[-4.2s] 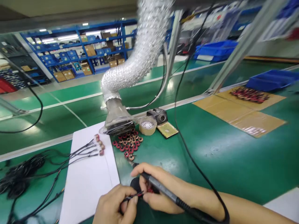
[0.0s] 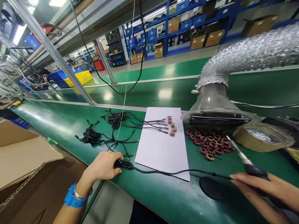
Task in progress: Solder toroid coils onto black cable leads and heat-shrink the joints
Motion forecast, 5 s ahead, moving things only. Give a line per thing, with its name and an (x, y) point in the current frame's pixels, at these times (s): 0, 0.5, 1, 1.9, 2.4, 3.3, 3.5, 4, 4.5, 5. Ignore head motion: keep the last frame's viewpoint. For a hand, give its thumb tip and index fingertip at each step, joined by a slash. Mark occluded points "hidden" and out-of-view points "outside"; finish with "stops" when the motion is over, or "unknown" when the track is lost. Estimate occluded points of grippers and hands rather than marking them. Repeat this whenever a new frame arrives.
soldering iron: (234, 177) (206, 161) (173, 143) (199, 158) (213, 171) (243, 197) (244, 199) (275, 200) (261, 196) (255, 194)
black cable with toroid coil: (154, 172) (126, 131) (135, 128) stops
thin solder wire: (124, 103) (124, 103) (124, 103) (130, 98) (131, 94) (183, 94) (181, 98) (182, 98) (177, 105) (175, 105)
left hand: (120, 167)/(123, 160) (93, 125)/(91, 119) (113, 114)/(115, 111) (122, 150)/(119, 152) (125, 152)/(123, 156) (208, 189)/(211, 175) (209, 191)/(209, 178) (208, 185)/(212, 173) (213, 175)/(210, 181) (206, 175)/(215, 187)

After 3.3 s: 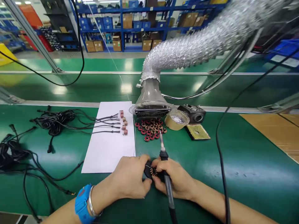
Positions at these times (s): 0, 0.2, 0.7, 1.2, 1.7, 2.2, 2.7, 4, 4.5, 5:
soldering iron: (166, 174) (167, 175) (180, 170) (174, 171) (171, 170) (174, 169) (177, 168) (171, 171) (175, 169) (169, 173)
thin solder wire: (125, 90) (125, 95) (126, 93) (120, 101) (117, 100) (116, 100) (118, 98) (116, 99) (121, 98) (118, 99)
left hand: (147, 177)/(150, 163) (149, 177)/(149, 164) (147, 173)/(150, 160) (150, 164)/(148, 170) (145, 165)/(151, 173) (146, 165)/(151, 171) (155, 159)/(148, 168) (148, 164)/(145, 171) (146, 169)/(149, 174) (148, 172)/(147, 179)
right hand: (158, 175)/(158, 174) (158, 174)/(158, 175) (164, 171)/(167, 166) (161, 169)/(161, 165) (157, 168)/(157, 163) (162, 169)/(158, 166) (165, 168)/(160, 158) (163, 170)/(156, 160) (163, 169)/(160, 158) (161, 171)/(153, 165)

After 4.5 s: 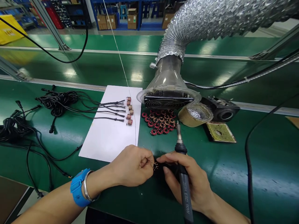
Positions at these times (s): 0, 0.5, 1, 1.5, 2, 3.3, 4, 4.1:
soldering iron: (183, 173) (174, 176) (186, 177) (170, 179) (179, 171) stops
thin solder wire: (127, 81) (124, 81) (119, 78) (117, 74) (123, 66) (118, 69) (124, 72) (118, 72)
left hand: (147, 165)/(150, 171) (149, 169)/(147, 177) (154, 170)/(152, 179) (148, 169)/(144, 175) (157, 160)/(154, 163) (152, 157)/(150, 160) (153, 163)/(153, 167) (152, 161)/(152, 164)
right hand: (168, 169)/(167, 158) (165, 170)/(156, 164) (171, 166)/(167, 158) (166, 173)/(154, 169) (169, 165)/(166, 152) stops

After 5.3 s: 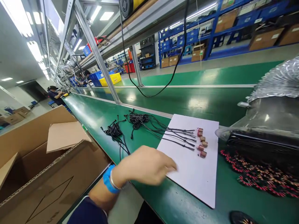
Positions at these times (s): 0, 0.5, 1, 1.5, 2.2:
black bundled cable: hidden hidden (128, 130) (160, 150) (157, 147)
left hand: (166, 168)/(174, 173) (132, 141)/(131, 143) (129, 117)/(126, 117) (248, 193)/(248, 200) (244, 197)/(236, 202)

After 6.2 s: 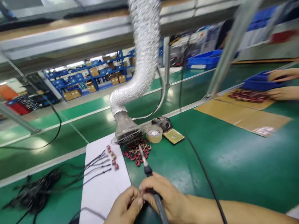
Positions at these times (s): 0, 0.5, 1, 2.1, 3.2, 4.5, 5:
soldering iron: (155, 190) (150, 204) (156, 194) (194, 188) (195, 208) (165, 204) (164, 213)
black bundled cable: (82, 212) outside outside outside outside outside outside
copper-wound toroid coil: hidden hidden (147, 203) (152, 196) stops
right hand: (148, 193)/(143, 193) (143, 201)/(135, 201) (148, 194)/(140, 191) (176, 189)/(167, 183) (178, 209)/(166, 201) (153, 196)/(145, 196) (154, 201)/(143, 199)

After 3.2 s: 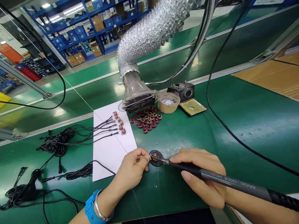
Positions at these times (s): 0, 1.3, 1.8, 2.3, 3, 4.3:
soldering iron: (208, 175) (170, 165) (167, 171) (224, 182) (223, 186) (228, 189)
left hand: (149, 155)/(150, 162) (149, 155)/(150, 165) (151, 159)/(151, 169) (152, 160)/(152, 166) stops
right hand: (185, 172)/(174, 164) (158, 158)/(149, 157) (158, 162)/(147, 159) (199, 172)/(188, 159) (199, 182)/(188, 173) (203, 186)/(189, 176)

